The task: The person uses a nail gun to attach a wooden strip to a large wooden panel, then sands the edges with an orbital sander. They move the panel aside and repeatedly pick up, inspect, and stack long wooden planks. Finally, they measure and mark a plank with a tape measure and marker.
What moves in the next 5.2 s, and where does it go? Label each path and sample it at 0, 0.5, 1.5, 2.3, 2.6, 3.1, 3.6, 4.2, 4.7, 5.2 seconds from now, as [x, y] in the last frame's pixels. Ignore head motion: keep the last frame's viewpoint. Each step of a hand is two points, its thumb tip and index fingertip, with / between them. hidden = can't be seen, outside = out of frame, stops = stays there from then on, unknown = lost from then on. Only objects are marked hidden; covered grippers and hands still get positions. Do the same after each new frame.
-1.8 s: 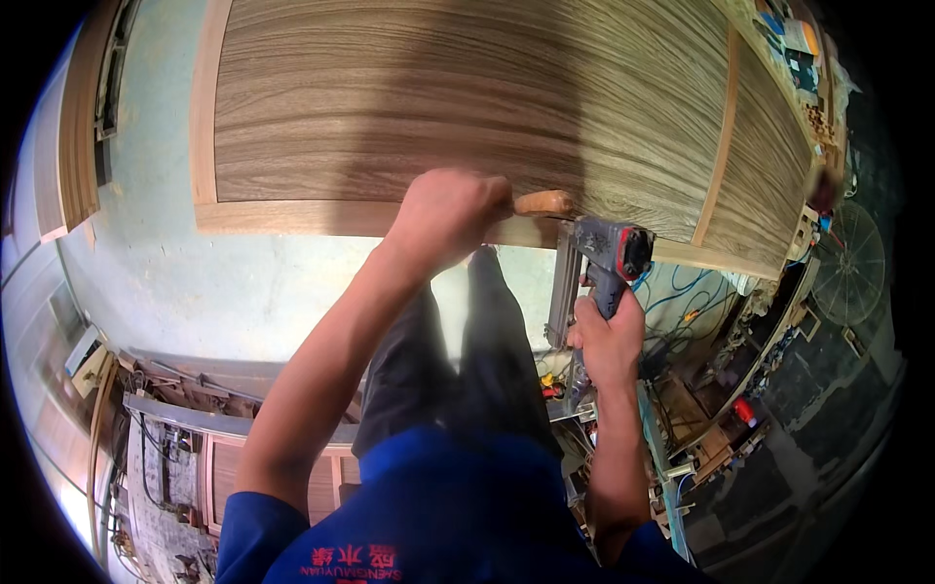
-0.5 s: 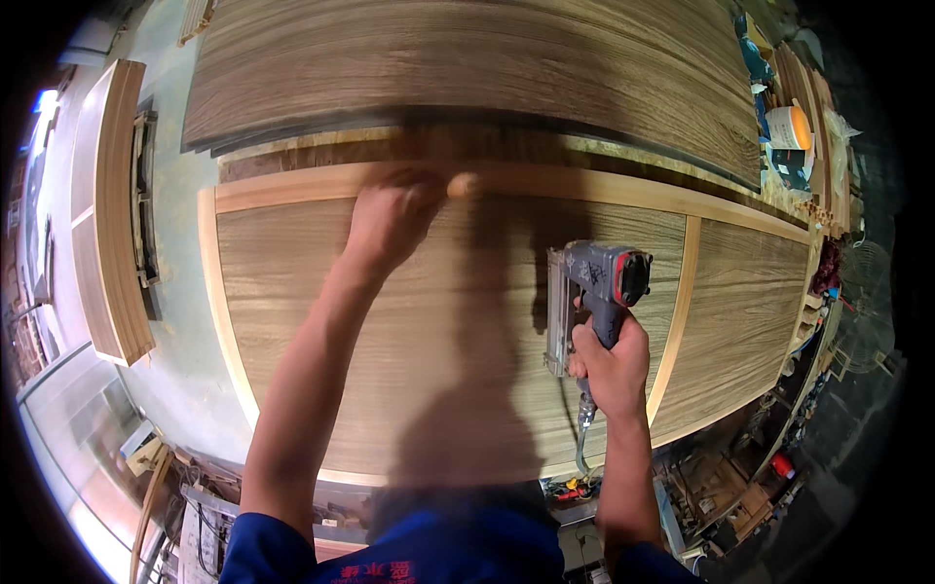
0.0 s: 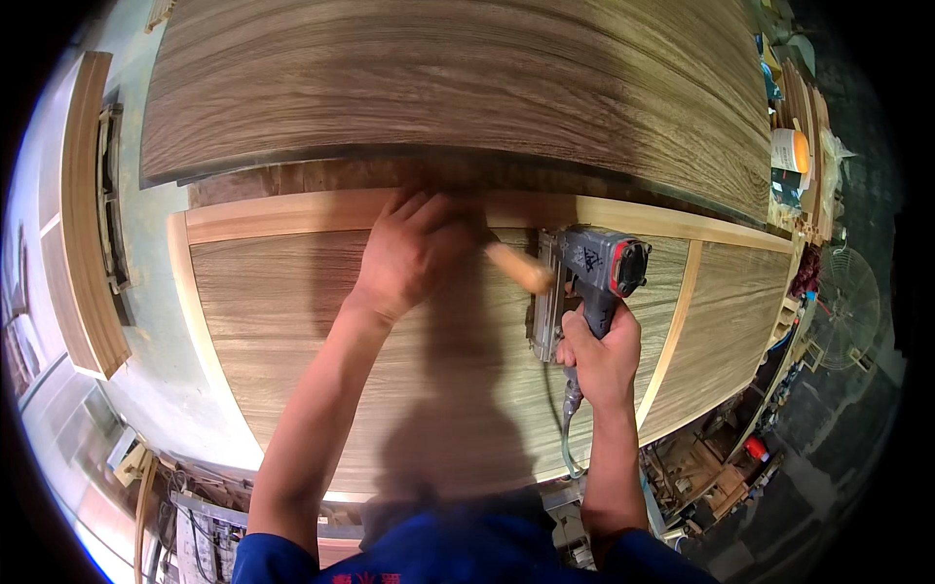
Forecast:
grey and red pneumatic nail gun: [592, 283] [596, 284] [589, 278] [592, 279] [590, 279] [550, 396] [610, 493] [678, 447] [703, 367] [693, 359]
wooden-handled chisel: [507, 260] [491, 278] [493, 199] [498, 199] [495, 201] [445, 187] [500, 462] [634, 404] [640, 401] [631, 398]
left hand: [464, 244]/[471, 233] [456, 245]/[463, 238] [459, 222]/[446, 199] [471, 221]/[448, 191] [470, 223]/[449, 191] [427, 214]/[420, 203] [498, 422]/[494, 408] [626, 382]/[613, 379] [638, 375]/[627, 380] [633, 377]/[625, 376]
right hand: [569, 316]/[570, 298] [570, 318]/[573, 293] [562, 315]/[564, 291] [566, 316]/[569, 294] [563, 317]/[570, 299] [547, 437]/[552, 419] [601, 513]/[608, 501] [672, 465]/[672, 455] [699, 389]/[698, 383] [689, 380]/[685, 369]

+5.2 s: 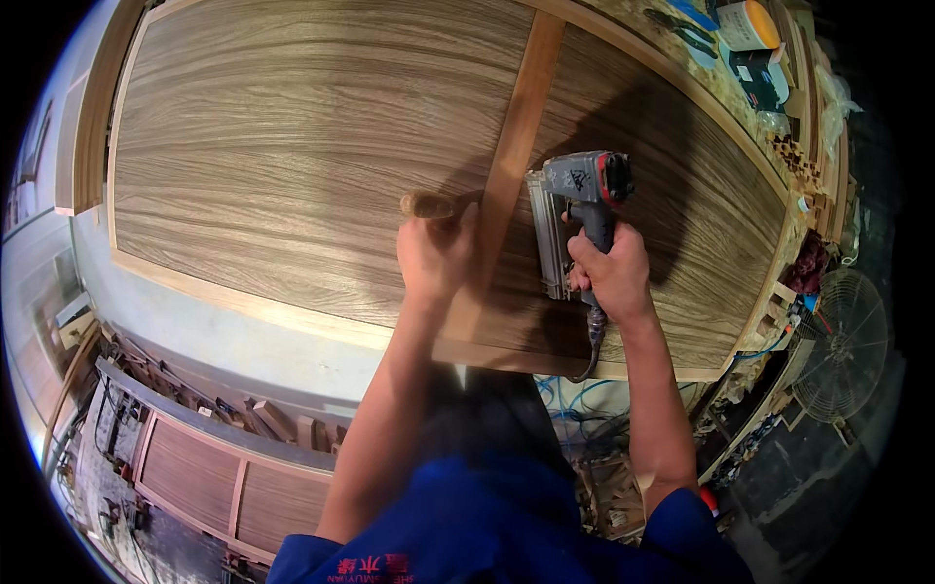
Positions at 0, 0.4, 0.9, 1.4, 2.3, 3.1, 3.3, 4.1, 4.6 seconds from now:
grey and red pneumatic nail gun: [580, 204] [565, 189] [464, 165] [599, 413] [702, 453] [800, 319] [795, 317] [797, 336] [799, 351]
wooden-handled chisel: [434, 206] [435, 210] [458, 210] [452, 198] [706, 285] [788, 244] [796, 239] stops
orbital sander with yellow pad: hidden hidden hidden hidden [792, 308] [792, 308] [792, 308] [793, 305] [735, 389]
left hand: [471, 209]/[464, 211] [471, 212]/[462, 217] [481, 222]/[466, 216] [481, 228]/[469, 222] [691, 319]/[683, 316] [789, 260]/[785, 247] [779, 319]/[776, 311] [685, 378]/[672, 374] [662, 383]/[651, 376]
right hand: [571, 238]/[568, 224] [574, 233]/[571, 225] [548, 207]/[550, 206] [569, 430]/[581, 410] [672, 462]/[673, 463] [774, 322]/[783, 318] [772, 321]/[780, 315] [785, 296]/[798, 292] [713, 382]/[724, 369]

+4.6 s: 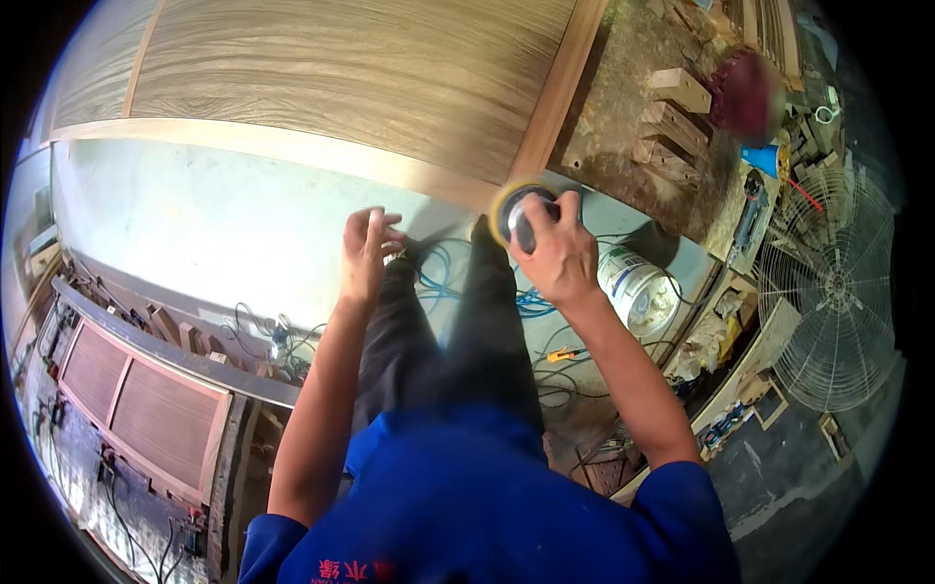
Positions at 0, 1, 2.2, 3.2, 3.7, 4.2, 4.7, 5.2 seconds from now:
orbital sander with yellow pad: [524, 218] [503, 251] [489, 220] [259, 261] [52, 212] hidden hidden [44, 144]
left hand: [375, 213]/[382, 216] [391, 337]/[388, 334] [345, 360]/[346, 358] [288, 345]/[292, 346] [136, 256]/[144, 255] [64, 192]/[69, 191] [63, 130]/[70, 125] [70, 93]/[77, 97]
right hand: [520, 239]/[529, 203] [497, 272]/[499, 235] [489, 256]/[489, 217] [356, 262]/[346, 219] [96, 194]/[89, 166] [48, 171]/[47, 153] [40, 175]/[41, 156] [45, 158]/[46, 143]

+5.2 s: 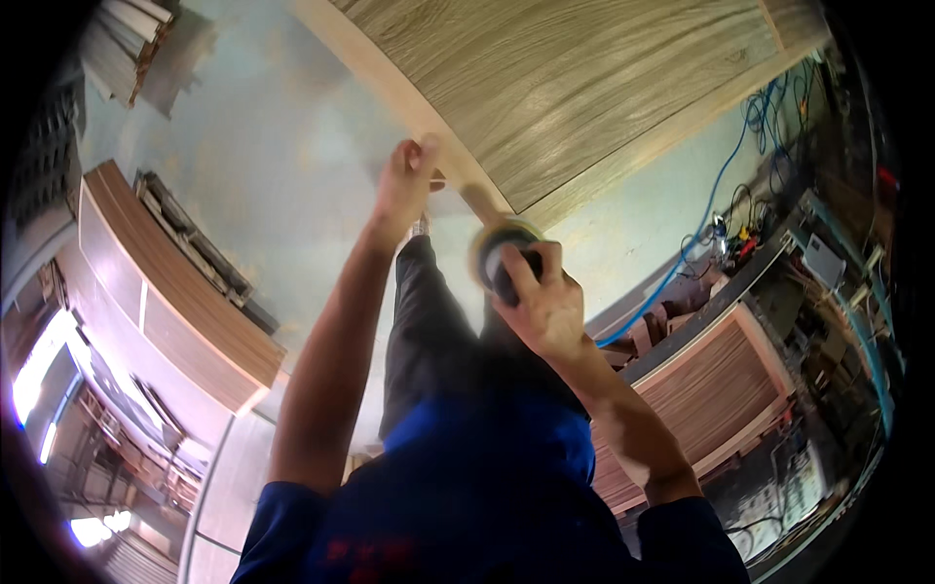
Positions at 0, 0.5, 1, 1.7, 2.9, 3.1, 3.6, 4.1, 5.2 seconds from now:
orbital sander with yellow pad: [507, 257] [501, 238] [535, 278] [480, 214] [491, 236] [497, 240] [497, 256] [512, 314] [489, 246]
left hand: [438, 141]/[440, 154] [425, 114]/[429, 140] [399, 113]/[384, 141] [426, 16]/outside [425, 15]/outside [424, 14]/outside [424, 12]/outside [445, 251]/[483, 231] [424, 18]/outside
right hand: [507, 290]/[510, 249] [489, 270]/[501, 226] [514, 301]/[537, 265] [445, 249]/[487, 209] [461, 269]/[499, 231] [461, 271]/[501, 232] [465, 281]/[503, 248] [493, 333]/[526, 309] [455, 273]/[496, 236]

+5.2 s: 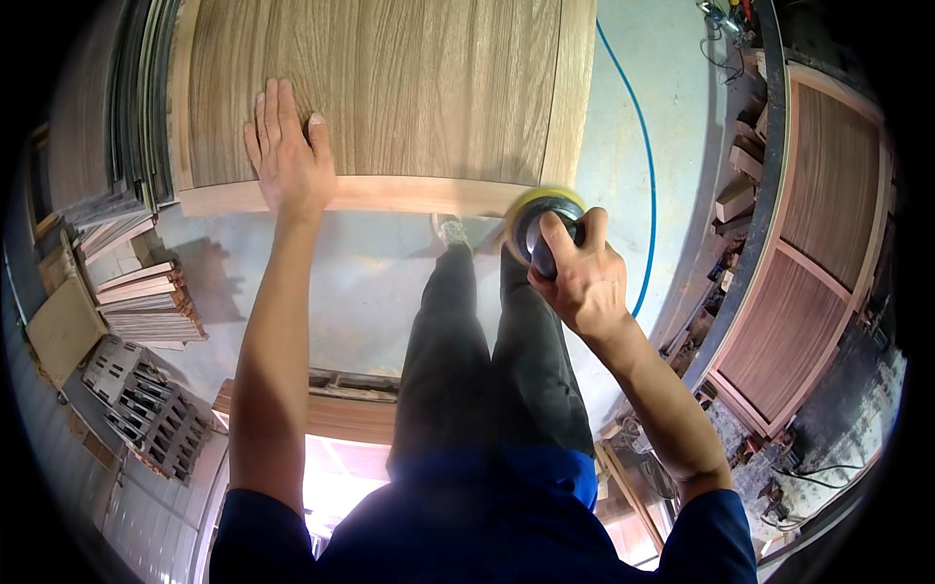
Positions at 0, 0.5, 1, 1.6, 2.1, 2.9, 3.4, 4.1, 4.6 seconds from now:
orbital sander with yellow pad: [548, 229] [564, 231] [607, 280] [604, 234] [704, 233] hidden hidden hidden hidden
left hand: [314, 116]/[283, 80] [322, 122]/[292, 84] [521, 264]/[536, 217] [404, 153]/[362, 102] [527, 213]/[485, 126] unknown
right hand: [542, 273]/[544, 219] [560, 273]/[566, 224] [600, 313]/[614, 269] [598, 273]/[604, 223] [703, 260]/[712, 217] unknown

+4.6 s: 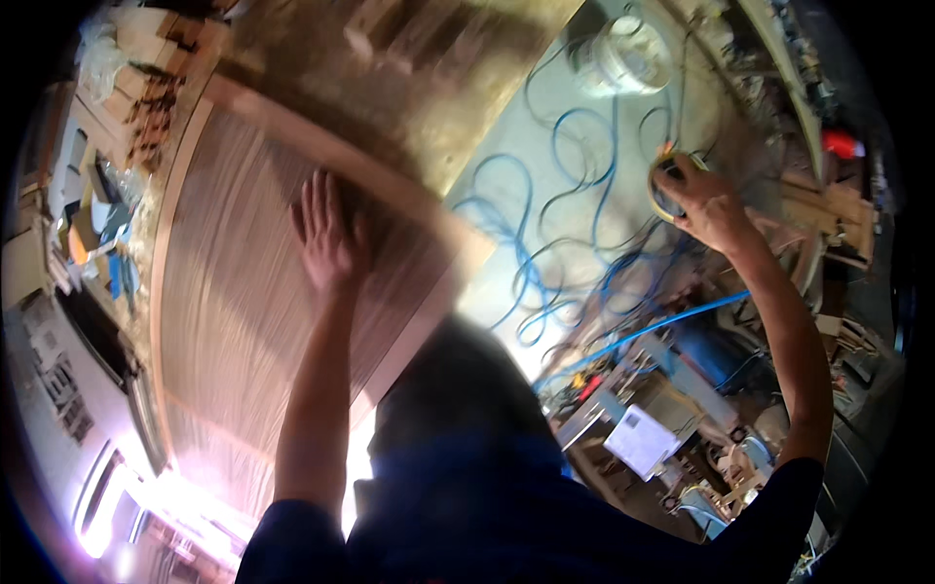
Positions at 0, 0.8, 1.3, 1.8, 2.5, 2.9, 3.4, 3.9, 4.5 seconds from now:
orbital sander with yellow pad: [676, 184] outside outside hidden hidden hidden hidden hidden hidden
left hand: [356, 212]/[326, 175] [411, 203]/[345, 208] [424, 202]/[350, 207] [436, 160]/[363, 188] [404, 409]/[404, 398] [334, 471]/[340, 457] [308, 469]/[321, 459] outside outside
right hand: [680, 214]/[658, 172] outside outside outside [456, 373]/[452, 363] [381, 388]/[400, 388] [357, 387]/[374, 379] [387, 403]/[408, 413] [371, 475]/[380, 468]

